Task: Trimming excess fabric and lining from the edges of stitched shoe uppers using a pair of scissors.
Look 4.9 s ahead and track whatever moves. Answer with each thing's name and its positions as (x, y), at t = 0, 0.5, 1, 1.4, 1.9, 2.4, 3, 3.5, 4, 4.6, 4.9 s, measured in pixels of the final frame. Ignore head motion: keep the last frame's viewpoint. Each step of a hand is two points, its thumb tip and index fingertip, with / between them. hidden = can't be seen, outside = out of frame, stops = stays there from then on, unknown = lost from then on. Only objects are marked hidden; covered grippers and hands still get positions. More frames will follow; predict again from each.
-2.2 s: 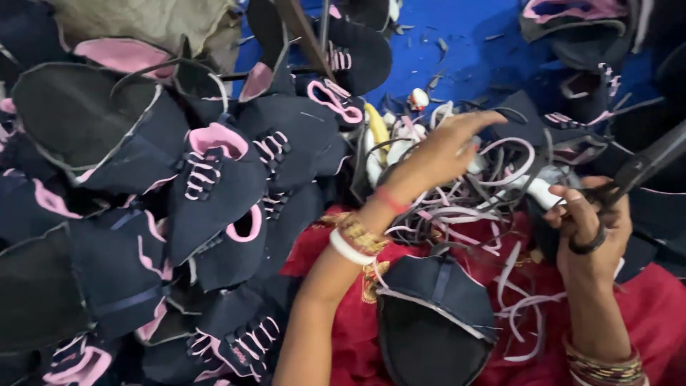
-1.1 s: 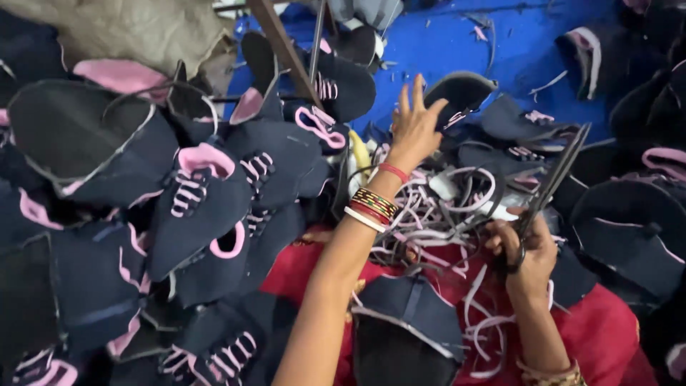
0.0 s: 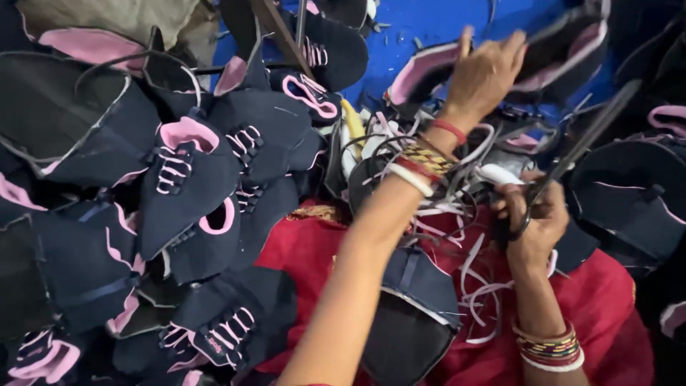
large metal scissors: (560, 169) (526, 133) (524, 115) (501, 130) (467, 152) (501, 159) (494, 157) (473, 161) (496, 198) (500, 217) (503, 215)
navy shoe upper with pink lining: (413, 313) (413, 313) (413, 313) (434, 318) (423, 197) (357, 139) (409, 166) (424, 176) (412, 210) stops
navy shoe upper with pink lining: (557, 59) (447, 124) (498, 193) (534, 89) (508, 78) stops
left hand: (521, 53)/(516, 45) (428, 159)/(423, 133) (394, 215)/(398, 214) (414, 258)/(436, 234) (355, 182)/(350, 120) (353, 165)/(349, 123) (378, 194)/(377, 171) (386, 152)/(389, 132) (428, 174)/(431, 167) (418, 167)/(423, 163) (421, 177)/(417, 166)
right hand: (514, 189)/(523, 178) (466, 156)/(507, 141) (521, 146)/(534, 136) (565, 142)/(563, 140) (458, 210)/(458, 172) (458, 204)/(469, 181) (451, 186)/(478, 170) (442, 188)/(462, 174) (483, 237)/(511, 204) (540, 267)/(535, 219) (522, 251)/(541, 221)

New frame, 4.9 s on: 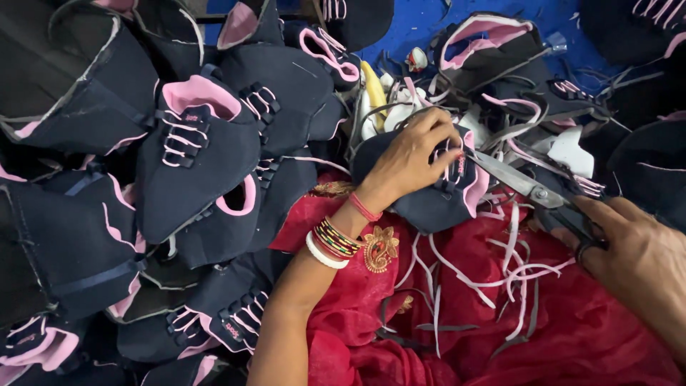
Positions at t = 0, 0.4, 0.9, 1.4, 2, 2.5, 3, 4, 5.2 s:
large metal scissors: (540, 194) (530, 190) (588, 196) (585, 155) (592, 143) (563, 203) (560, 189) (552, 184) (552, 188)
navy shoe upper with pink lining: (427, 184) (430, 184) (427, 184) (477, 199) (503, 189) (527, 181) (527, 175) (532, 174) (539, 176)
left hand: (458, 151)/(454, 138) (462, 144)/(460, 136) (444, 160)/(429, 142) (462, 304)/(459, 295) (473, 166)/(487, 122) (466, 149)/(489, 115) (480, 139)/(499, 125) (493, 137)/(513, 122) (504, 137)/(518, 130)
right hand: (560, 234)/(581, 202) (552, 226)/(565, 196) (568, 243)/(601, 222) (539, 192)/(559, 184) (545, 174)/(572, 160) (580, 244)/(599, 222) (591, 249)/(597, 204) (583, 233)/(590, 200) (584, 212)/(584, 210)

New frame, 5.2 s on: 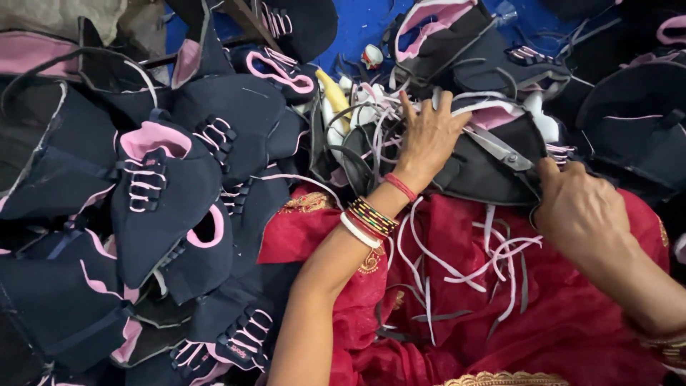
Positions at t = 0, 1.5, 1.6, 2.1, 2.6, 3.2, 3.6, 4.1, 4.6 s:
large metal scissors: (513, 160) (511, 153) (513, 153) (514, 171) (513, 179) (518, 180) (587, 150) (647, 7) (468, 123)
navy shoe upper with pink lining: (491, 152) (492, 154) (492, 155) (486, 163) (491, 171) (481, 164) (468, 150) (528, 169) (433, 206)
left hand: (457, 120)/(469, 110) (446, 128)/(461, 114) (448, 129)/(461, 117) (438, 139)/(436, 141) (445, 144)/(452, 134) (428, 116)/(423, 101) (428, 131)/(430, 78) (406, 169)/(413, 76) (385, 204)/(427, 156)
right hand: (547, 178)/(549, 175) (552, 192)/(549, 166) (553, 184)/(546, 168) (553, 217)/(553, 186) (554, 222)/(547, 183) (554, 223)/(552, 194) (561, 205)/(596, 180) (519, 106)/(528, 83) (454, 167)/(457, 138)

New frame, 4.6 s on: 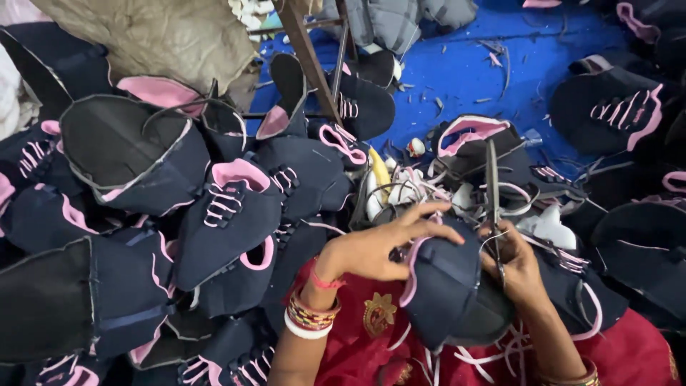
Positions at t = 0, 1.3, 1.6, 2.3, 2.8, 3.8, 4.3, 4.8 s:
large metal scissors: (494, 220) (478, 222) (466, 233) (469, 239) (475, 236) (473, 242) (459, 243) (455, 244)
navy shoe upper with pink lining: (456, 284) (403, 228) (404, 238) (410, 251) (417, 263) (407, 260) (408, 269) (389, 262)
left hand: (416, 269)/(457, 235) (365, 182)/(358, 157) (377, 188)/(370, 162) (377, 182)/(378, 167) (398, 202)/(405, 180) (383, 219)/(389, 211) (367, 212)/(369, 223) (387, 195)/(395, 189)
right hand: (478, 255)/(483, 231) (480, 256)/(493, 223) (485, 267)/(487, 229) (474, 262)/(481, 243) (479, 258)/(492, 235) (485, 261)/(488, 246) (454, 263)/(471, 239) (466, 266)/(470, 247)

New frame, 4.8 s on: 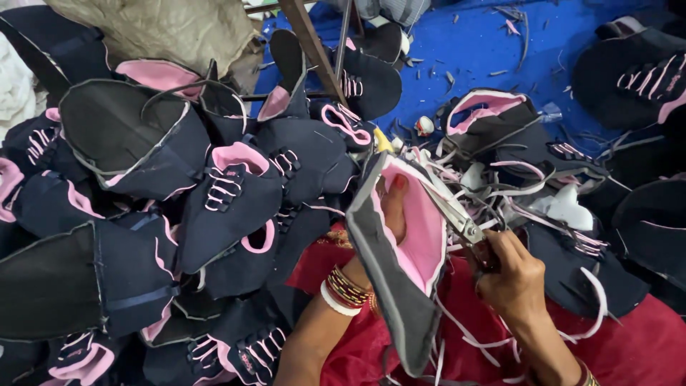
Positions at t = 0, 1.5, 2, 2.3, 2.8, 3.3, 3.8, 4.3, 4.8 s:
large metal scissors: (469, 232) (476, 230) (486, 235) (491, 233) (502, 224) (482, 225) (482, 230) (500, 224) (503, 230)
navy shoe upper with pink lining: (399, 249) (409, 242) (402, 221) (397, 218) (414, 224) (397, 197) (378, 148) (416, 198) (423, 178)
left hand: (398, 180)/(406, 173) (402, 203)/(398, 177) (394, 181)/(423, 197) (391, 180)/(402, 208) (416, 190)/(433, 208) (425, 191)/(434, 196) (388, 177)/(411, 178) (421, 201)/(426, 187) (420, 199)/(442, 213)
right hand: (480, 255)/(485, 236) (468, 249)/(494, 230) (475, 252)/(497, 240) (487, 253)/(506, 233) (509, 242)/(519, 229) (463, 263)/(474, 262) (464, 258)/(485, 245) (484, 244)/(506, 228) (480, 253)/(485, 242)

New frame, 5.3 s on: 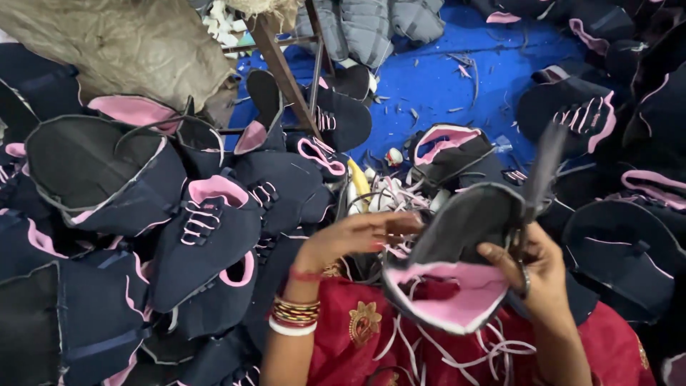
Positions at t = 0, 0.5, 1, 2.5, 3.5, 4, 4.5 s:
large metal scissors: (527, 214) (501, 220) (515, 221) (482, 254) (492, 246) (479, 236) (458, 225)
navy shoe upper with pink lining: (456, 257) (432, 252) (408, 236) (398, 236) (408, 238) (390, 238) (354, 235)
left hand: (388, 257)/(418, 224) (403, 237)/(414, 223) (384, 210)/(386, 189) (370, 212)/(368, 190) (383, 221)/(381, 224) (367, 220)/(369, 213) (331, 223)/(333, 222)
right hand: (480, 249)/(490, 228) (467, 248)/(478, 242) (477, 249)/(485, 231) (498, 271)/(502, 250) (505, 273)/(507, 246) (474, 249)/(491, 240) (453, 236)/(464, 223)

